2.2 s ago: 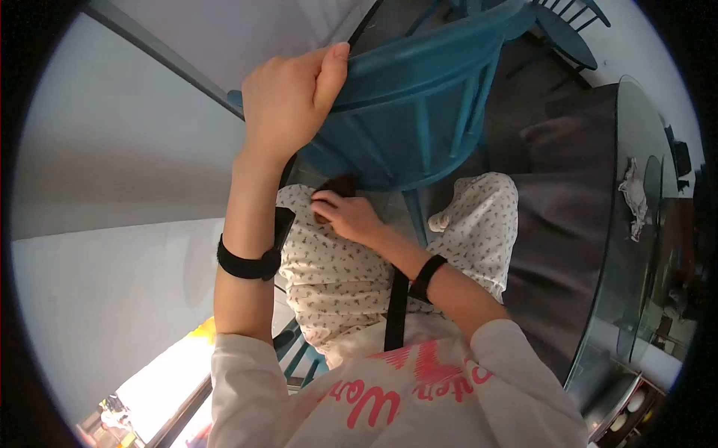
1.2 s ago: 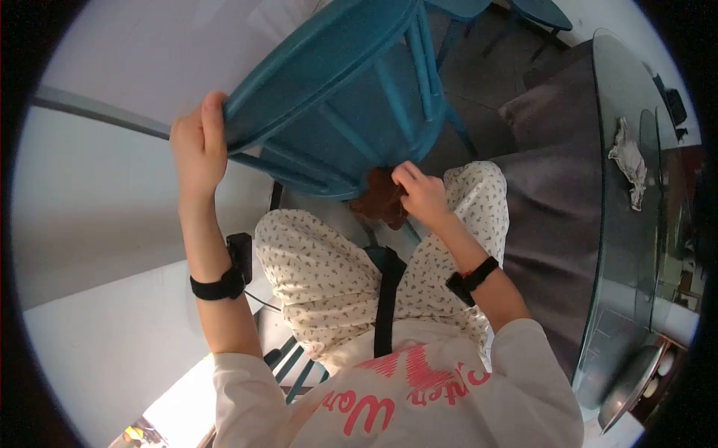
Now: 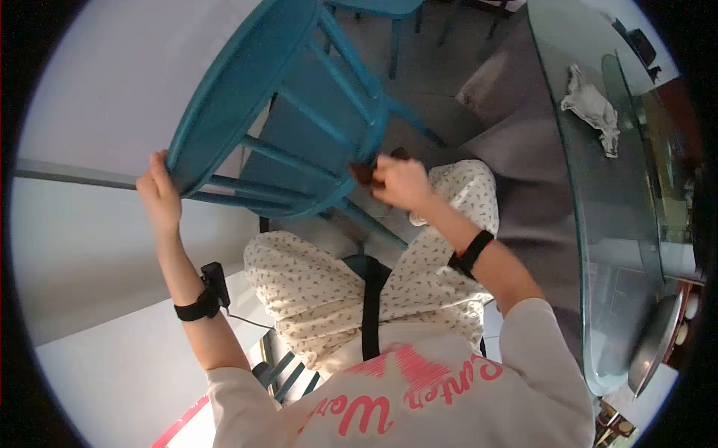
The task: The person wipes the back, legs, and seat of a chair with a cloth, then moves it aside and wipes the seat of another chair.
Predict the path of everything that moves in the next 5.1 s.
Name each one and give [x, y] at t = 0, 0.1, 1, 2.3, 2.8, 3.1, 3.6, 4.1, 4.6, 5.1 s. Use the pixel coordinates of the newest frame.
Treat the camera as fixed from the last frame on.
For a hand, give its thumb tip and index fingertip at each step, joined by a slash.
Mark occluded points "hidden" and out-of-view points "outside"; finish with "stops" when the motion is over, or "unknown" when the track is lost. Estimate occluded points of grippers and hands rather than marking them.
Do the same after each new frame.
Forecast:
teal spindle-back chair: [294, 118] [296, 112] [288, 123] [273, 127] [276, 135] [272, 141] [280, 139] [257, 149] [263, 130] [264, 141]
brown cloth: [370, 174] [385, 192] [379, 140] [347, 174] [349, 141] [356, 145] [367, 168] [311, 175] [304, 186] [337, 206]
left hand: [153, 157]/[168, 154] [152, 152]/[168, 150] [158, 159]/[175, 163] [175, 161]/[193, 167] [179, 163]/[195, 174] [188, 167]/[202, 183] [175, 168]/[194, 176] [187, 167]/[199, 185] [187, 162]/[199, 182] [187, 159]/[193, 186]
right hand: [381, 191]/[384, 182] [390, 209]/[393, 198] [372, 156]/[384, 147] [346, 151]/[358, 128] [332, 109]/[321, 94] [354, 131]/[330, 111] [370, 164]/[373, 143] [309, 159]/[315, 125] [295, 179]/[294, 150] [330, 190]/[334, 167]

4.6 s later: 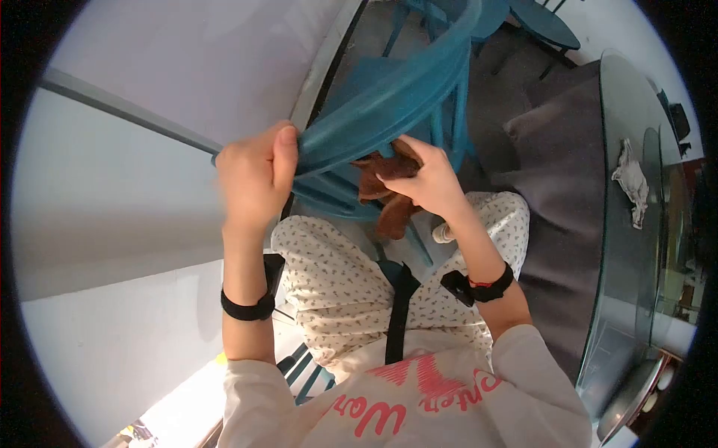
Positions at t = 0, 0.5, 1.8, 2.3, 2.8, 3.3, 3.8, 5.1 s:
teal spindle-back chair: [387, 121] [383, 132] [365, 128] [355, 133] [358, 131] [355, 125] [350, 117] [322, 157]
brown cloth: [389, 186] [399, 211] [368, 210] [343, 219] [402, 221] [436, 72] [392, 126] [438, 76]
left hand: [288, 125]/[287, 152] [286, 122]/[277, 153] [267, 113]/[261, 147] [285, 116]/[276, 146] [274, 112]/[268, 144] [271, 113]/[268, 143] [275, 118]/[270, 147] [136, 155]/[203, 85]
right hand: [383, 177]/[386, 146] [397, 193]/[405, 171] [358, 216]/[364, 188] [356, 209]/[362, 183] [416, 213]/[421, 205] [424, 82]/[424, 64] [381, 118]/[387, 91] outside

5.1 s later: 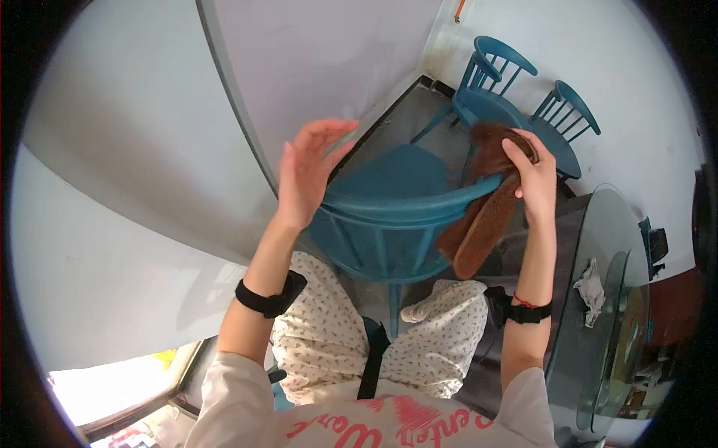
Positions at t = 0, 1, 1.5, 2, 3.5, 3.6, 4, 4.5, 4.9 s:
teal spindle-back chair: [390, 218] [348, 221] [407, 205] [382, 215] [455, 236] [449, 235] [454, 238] [412, 239] [435, 213]
brown cloth: [488, 196] [367, 185] [356, 219] [313, 203] [250, 163] [291, 157] [455, 185] [459, 172] [511, 273]
left hand: [279, 139]/[348, 123] [447, 225]/[450, 183] [334, 193]/[337, 177] [291, 179]/[307, 171] [254, 122]/[271, 127] [326, 149]/[311, 132] [482, 189]/[475, 157] [364, 155]/[366, 160] [416, 184]/[391, 176]
right hand: [508, 140]/[508, 137] [470, 147]/[473, 171] [470, 149]/[471, 175] [472, 149]/[474, 175] [478, 163]/[479, 181] [476, 161]/[479, 177] [467, 167]/[479, 159] [536, 143]/[517, 128] [540, 306]/[539, 287]

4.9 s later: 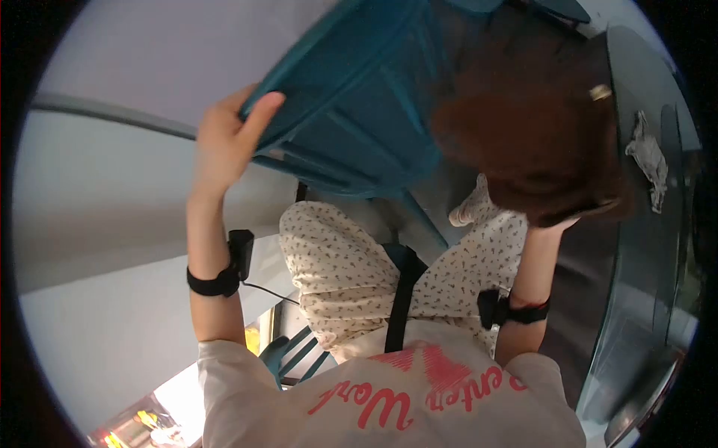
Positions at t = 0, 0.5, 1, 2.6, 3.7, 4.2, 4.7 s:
teal spindle-back chair: [350, 106] [363, 104] [382, 102] [351, 94] hidden hidden hidden
brown cloth: [533, 146] [385, 210] [413, 230] [406, 214] hidden hidden hidden
left hand: [280, 92]/[270, 98] [236, 110]/[230, 123] [259, 120]/[236, 145] [202, 98]/[190, 133] unknown
right hand: [590, 188]/[579, 160] [388, 204]/[403, 176] [420, 228]/[426, 216] [394, 204]/[392, 199] unknown

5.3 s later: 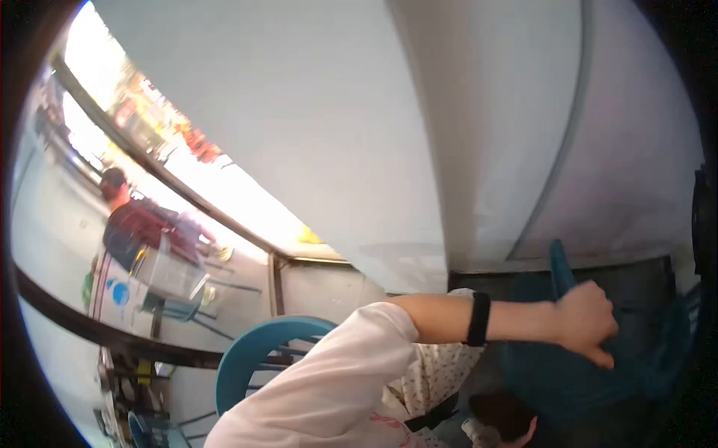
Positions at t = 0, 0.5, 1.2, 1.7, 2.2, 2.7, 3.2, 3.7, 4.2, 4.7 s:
teal spindle-back chair: [578, 370] [595, 371] [616, 354] [602, 331] [605, 327] [606, 332] [610, 337] [609, 335] [606, 323] [616, 349]
brown cloth: [499, 414] [510, 438] [534, 442] [565, 396] [546, 409] [579, 394] [557, 406] [553, 402] [553, 412] [563, 422]
left hand: [605, 361]/[591, 326] [598, 360]/[602, 328] [647, 297]/[635, 275] [652, 286]/[635, 255] [660, 273]/[646, 236] [662, 295]/[647, 254] [664, 300]/[652, 261] [665, 307]/[649, 274] [666, 292]/[652, 250] [665, 315]/[647, 288]
right hand: [527, 416]/[522, 405] [525, 435]/[521, 425] [544, 435]/[550, 437] [560, 401]/[565, 405] [542, 411]/[547, 415] [570, 396]/[573, 400] [550, 410]/[556, 412] [560, 408]/[564, 399] [556, 422]/[559, 413] [571, 414]/[580, 412]

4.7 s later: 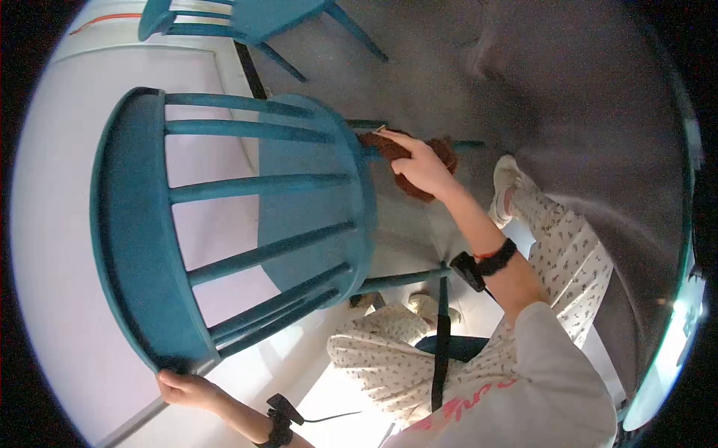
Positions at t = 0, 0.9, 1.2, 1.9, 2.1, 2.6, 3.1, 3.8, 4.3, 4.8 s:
teal spindle-back chair: [258, 207] [239, 245] [259, 220] [266, 214] [254, 237] [226, 380] [259, 404] [288, 373] [316, 282] [310, 269]
brown cloth: [413, 162] [424, 221] [393, 160] [418, 145] [403, 164] [396, 341] [341, 431] [487, 367] [526, 281] [407, 381]
left hand: [153, 373]/[173, 371] [168, 367]/[180, 360] [170, 375]/[177, 365] [173, 378]/[184, 373] [173, 359]/[176, 353] [194, 385]/[173, 373] [270, 401]/[250, 388] [362, 419]/[338, 423] outside/[320, 436] [309, 280]/[307, 273]
right hand: [393, 164]/[385, 137] [430, 206]/[430, 182] [385, 182]/[379, 142] [420, 165]/[425, 136] [394, 203]/[398, 170] [376, 336]/[381, 287] [259, 440]/[254, 427] [440, 360]/[453, 209] [426, 263]/[528, 43] [409, 400]/[445, 361]

